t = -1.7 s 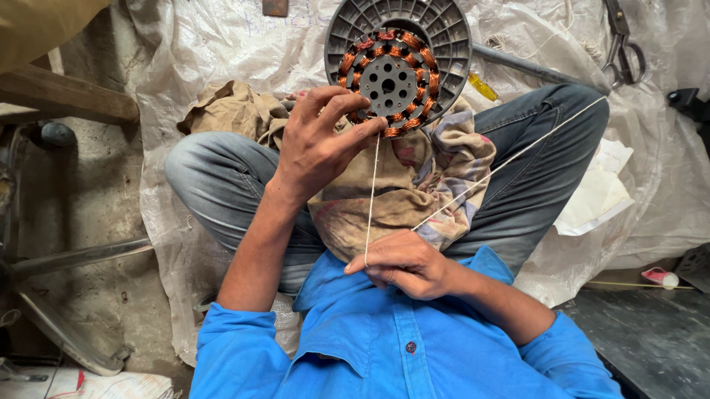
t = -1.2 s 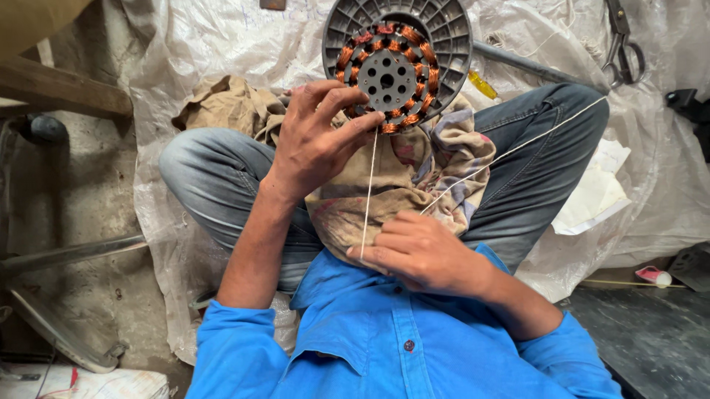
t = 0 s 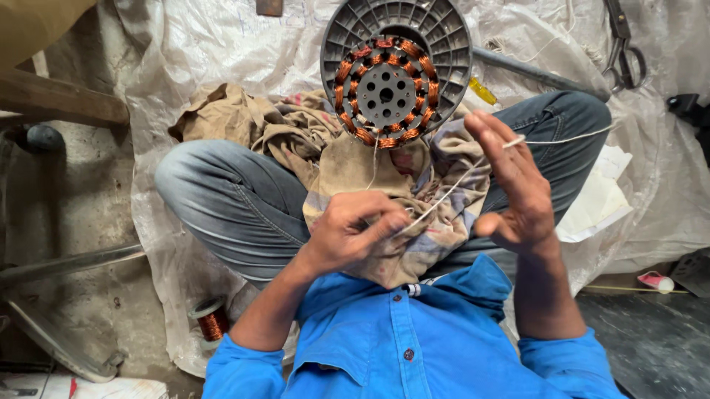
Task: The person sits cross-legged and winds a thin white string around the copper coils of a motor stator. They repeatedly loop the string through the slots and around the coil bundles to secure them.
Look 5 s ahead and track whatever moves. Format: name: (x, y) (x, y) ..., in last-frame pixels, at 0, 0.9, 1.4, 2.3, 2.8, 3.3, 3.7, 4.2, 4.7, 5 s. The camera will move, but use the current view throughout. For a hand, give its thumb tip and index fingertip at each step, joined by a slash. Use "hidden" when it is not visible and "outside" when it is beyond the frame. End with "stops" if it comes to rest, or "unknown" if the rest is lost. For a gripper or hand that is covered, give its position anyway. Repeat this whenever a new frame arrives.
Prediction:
thin white string: (444, 199) (410, 174) (394, 208) (383, 209) stops
left hand: (406, 222)/(410, 208) (286, 194)/(278, 175) (400, 201)/(400, 186) (383, 174)/(380, 160) (376, 147)/(370, 145) (384, 155)/(362, 155) (371, 150)/(366, 156) (365, 145)/(359, 154) (362, 139)/(350, 143) (371, 145)/(369, 126)
right hand: (461, 235)/(468, 133) (659, 119)/(646, 111) (470, 182)/(450, 173) (403, 168)/(411, 154) (410, 141)/(418, 136) (426, 92)/(434, 92) (414, 95)/(423, 95) (404, 90)/(411, 87) (396, 77)/(402, 76) (384, 95)/(390, 88)

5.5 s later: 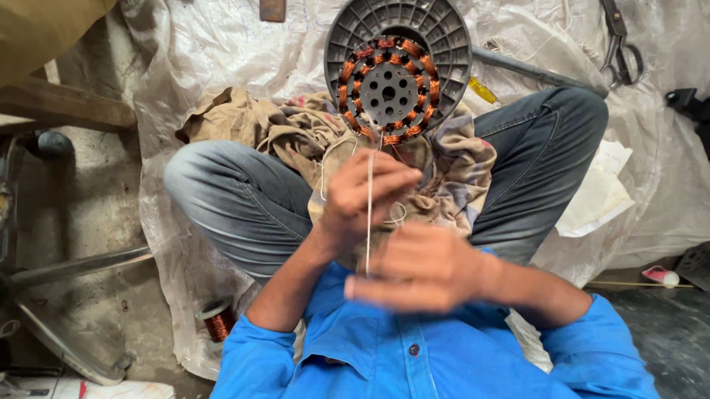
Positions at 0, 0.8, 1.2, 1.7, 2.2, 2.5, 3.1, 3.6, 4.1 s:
thin white string: (369, 216) (494, 129) (453, 124) (487, 129) (483, 127) (480, 127) (487, 122) (493, 143) (485, 116)
left hand: (405, 192)/(411, 172) (356, 191)/(370, 188) (393, 210)/(405, 198) (378, 184)/(388, 171) (374, 96)/(372, 82) (374, 123)/(374, 110) (374, 142)/(381, 122) stops

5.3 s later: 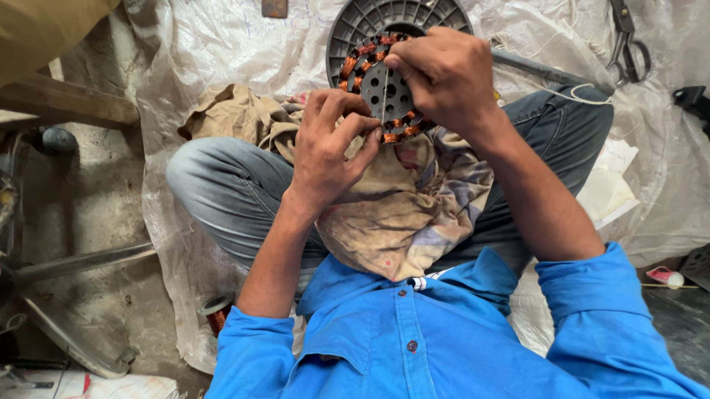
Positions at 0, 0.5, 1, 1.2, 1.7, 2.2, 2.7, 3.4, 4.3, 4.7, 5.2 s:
thin white string: (521, 75) (509, 123) (521, 164) (499, 217) (484, 196) (387, 145) (316, 165) (314, 163) (312, 160) (311, 164) (365, 200)
left hand: (374, 135)/(371, 127) (381, 136)/(382, 123) (426, 204)/(413, 191) (449, 266)/(449, 250) (449, 244)/(447, 198) (243, 180)/(246, 185) (417, 203)/(428, 185) (397, 194)/(393, 182) (388, 163)/(384, 157) (466, 239)/(487, 203) (349, 186)/(338, 181)
right hand: (392, 61)/(397, 60) (404, 146)/(410, 144) (646, 103)/(631, 100) (584, 123)/(587, 97) (455, 225)/(438, 173) outside (402, 244)/(428, 234) (427, 187)/(422, 170) (422, 175)/(432, 165) (497, 214)/(503, 197) (412, 109)/(420, 110)

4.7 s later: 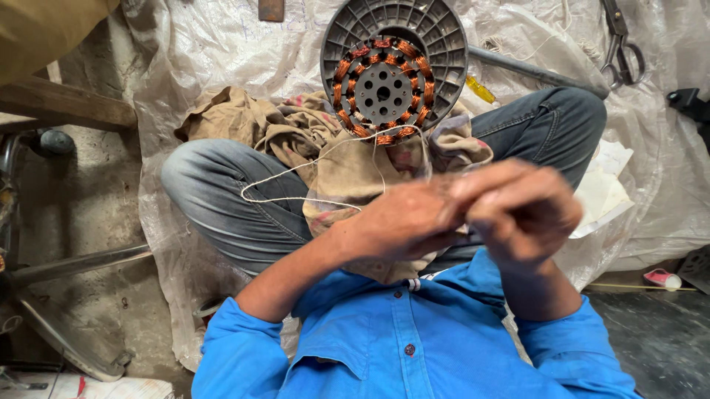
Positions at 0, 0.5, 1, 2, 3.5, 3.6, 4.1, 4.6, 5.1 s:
thin white string: (305, 165) (359, 201) (374, 190) (374, 183) (421, 128) (424, 127) (458, 109) (426, 135) (462, 124)
left hand: (459, 240)/(480, 204) (344, 187)/(332, 182) (380, 158)/(375, 154) (375, 152)/(372, 138) (368, 164)/(382, 162) (370, 163)/(384, 162) (371, 170)/(380, 165) (374, 168)/(387, 163) (367, 131)/(369, 117)
right hand: (488, 215)/(493, 197) (405, 111)/(414, 112) (397, 103)/(405, 105) (389, 141)/(388, 117) (671, 74)/(645, 80) (597, 78)/(590, 69) (606, 95)/(606, 95) (442, 154)/(440, 147) (463, 127)/(479, 110)

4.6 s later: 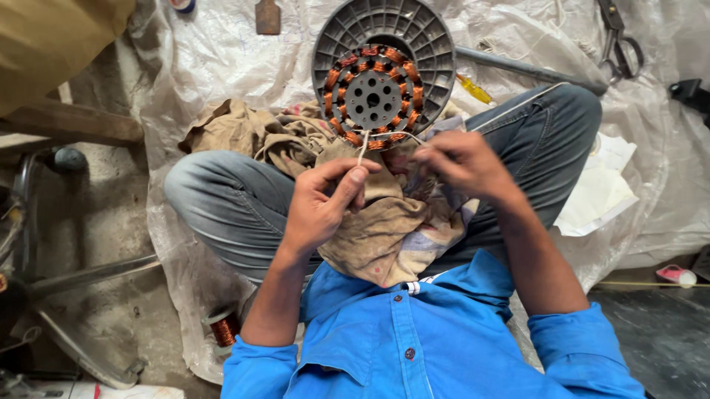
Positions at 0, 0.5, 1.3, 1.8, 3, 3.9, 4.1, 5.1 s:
thin white string: (416, 139) (444, 128) (448, 112) (450, 120) (500, 115) (445, 198) (439, 248) (439, 248)
yellow-handled screwdriver: (473, 89) (473, 89) (473, 89) (473, 89) (473, 89) hidden hidden (435, 151)
left hand: (363, 173)/(376, 168) (354, 137)/(356, 124) (362, 144)/(363, 130) (362, 145)/(367, 124) (362, 143)/(369, 125) (418, 207)/(421, 197) (384, 157)/(377, 108) (401, 151)/(387, 116)
right hand: (435, 156)/(433, 149) (451, 129)/(464, 112) (385, 145)/(389, 140) (373, 107)/(386, 99) (606, 101)/(587, 117) (464, 77)/(472, 72) (453, 84)/(472, 77) (430, 167)/(419, 139)

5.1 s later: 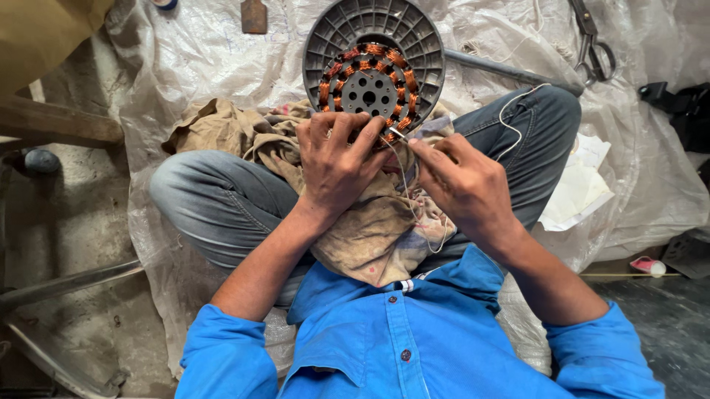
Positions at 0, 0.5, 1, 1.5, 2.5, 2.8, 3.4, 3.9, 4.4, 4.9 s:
thin white string: (442, 235) (442, 235) (442, 235) (442, 235) (442, 235) (442, 235) (442, 235) (516, 181) (509, 213) (462, 180)
yellow-handled screwdriver: (427, 152) (420, 152) (423, 153) (424, 156) (426, 149) (446, 158) (456, 76) stops
left hand: (393, 152)/(379, 118) (384, 144)/(382, 114) (383, 151)/(385, 117) (383, 150)/(385, 99) (381, 139)/(380, 94) (370, 145)/(378, 95) (373, 151)/(385, 108) (401, 186)/(401, 171) (428, 211)/(425, 178) (334, 216)/(336, 210)
right hand: (423, 167)/(412, 140) (407, 153)/(399, 130) (400, 150)/(403, 130) (409, 160)/(402, 133) (404, 143)/(400, 128) (435, 149)/(436, 133) (483, 88)/(496, 76) (454, 163)/(432, 150) (471, 195)/(451, 176) (606, 113)/(576, 112)

